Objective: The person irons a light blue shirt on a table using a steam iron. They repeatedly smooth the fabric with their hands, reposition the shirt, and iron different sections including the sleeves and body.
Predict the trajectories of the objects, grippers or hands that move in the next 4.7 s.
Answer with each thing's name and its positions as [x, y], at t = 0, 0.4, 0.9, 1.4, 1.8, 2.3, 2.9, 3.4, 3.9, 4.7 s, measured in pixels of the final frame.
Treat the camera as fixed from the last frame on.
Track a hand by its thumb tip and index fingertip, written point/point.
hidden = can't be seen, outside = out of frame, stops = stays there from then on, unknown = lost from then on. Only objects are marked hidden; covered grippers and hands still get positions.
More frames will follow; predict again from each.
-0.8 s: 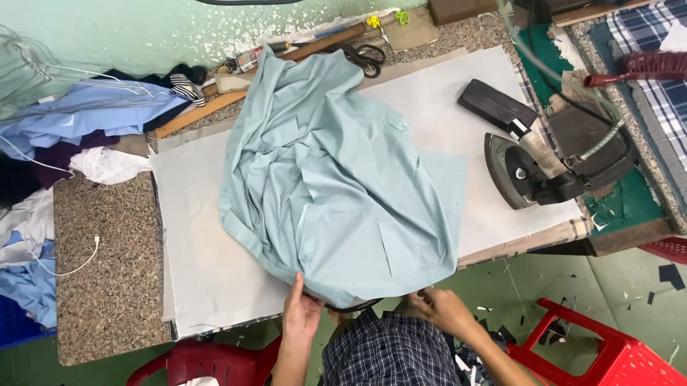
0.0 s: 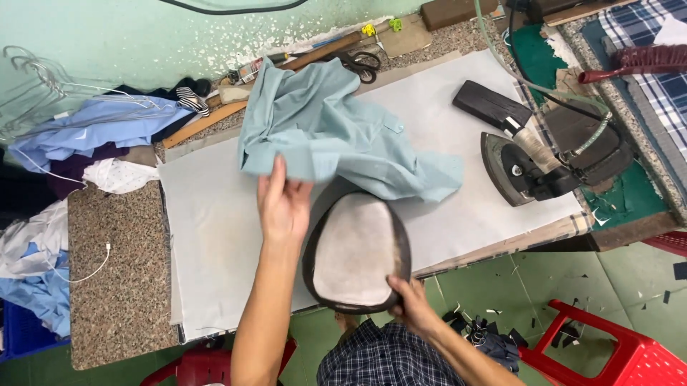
light blue shirt: [327, 131] [330, 171] [329, 195] [337, 198] [326, 191] [331, 184] [349, 171] [338, 188] [315, 188] [303, 186]
steam iron: [524, 170] [524, 170] [524, 170] [524, 170] [524, 170] [524, 170] [530, 161] [529, 167] [391, 237] [363, 231]
left hand: [281, 156]/[279, 153] [268, 249]/[267, 241] [264, 298]/[258, 282] [291, 314]/[288, 299] [310, 291]/[288, 279] [359, 251]/[325, 232] [384, 246]/[350, 225] [415, 262]/[392, 240] [349, 265]/[302, 239] [290, 338]/[248, 318]
right hand: [384, 277]/[387, 287] [328, 308]/[332, 291] [458, 234]/[451, 234] [469, 260]/[462, 258] [418, 259]/[420, 227] [378, 239]/[383, 209] [546, 187]/[558, 155] [516, 155]/[521, 147] [375, 238]/[378, 214] [338, 254]/[346, 234]

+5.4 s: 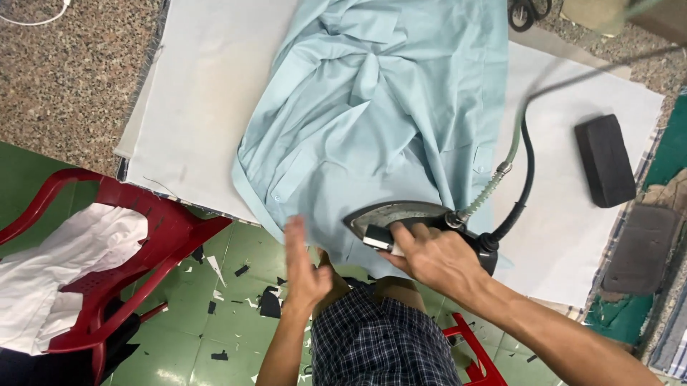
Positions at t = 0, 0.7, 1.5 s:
light blue shirt: [381, 118] [415, 124] [401, 128]
steam iron: [413, 233] [557, 277] [467, 254]
left hand: [325, 272]/[299, 220] [391, 230]/[367, 189] [376, 220]/[356, 175]
right hand: [388, 257]/[397, 230] [528, 274]/[542, 253] [457, 226]/[472, 232]

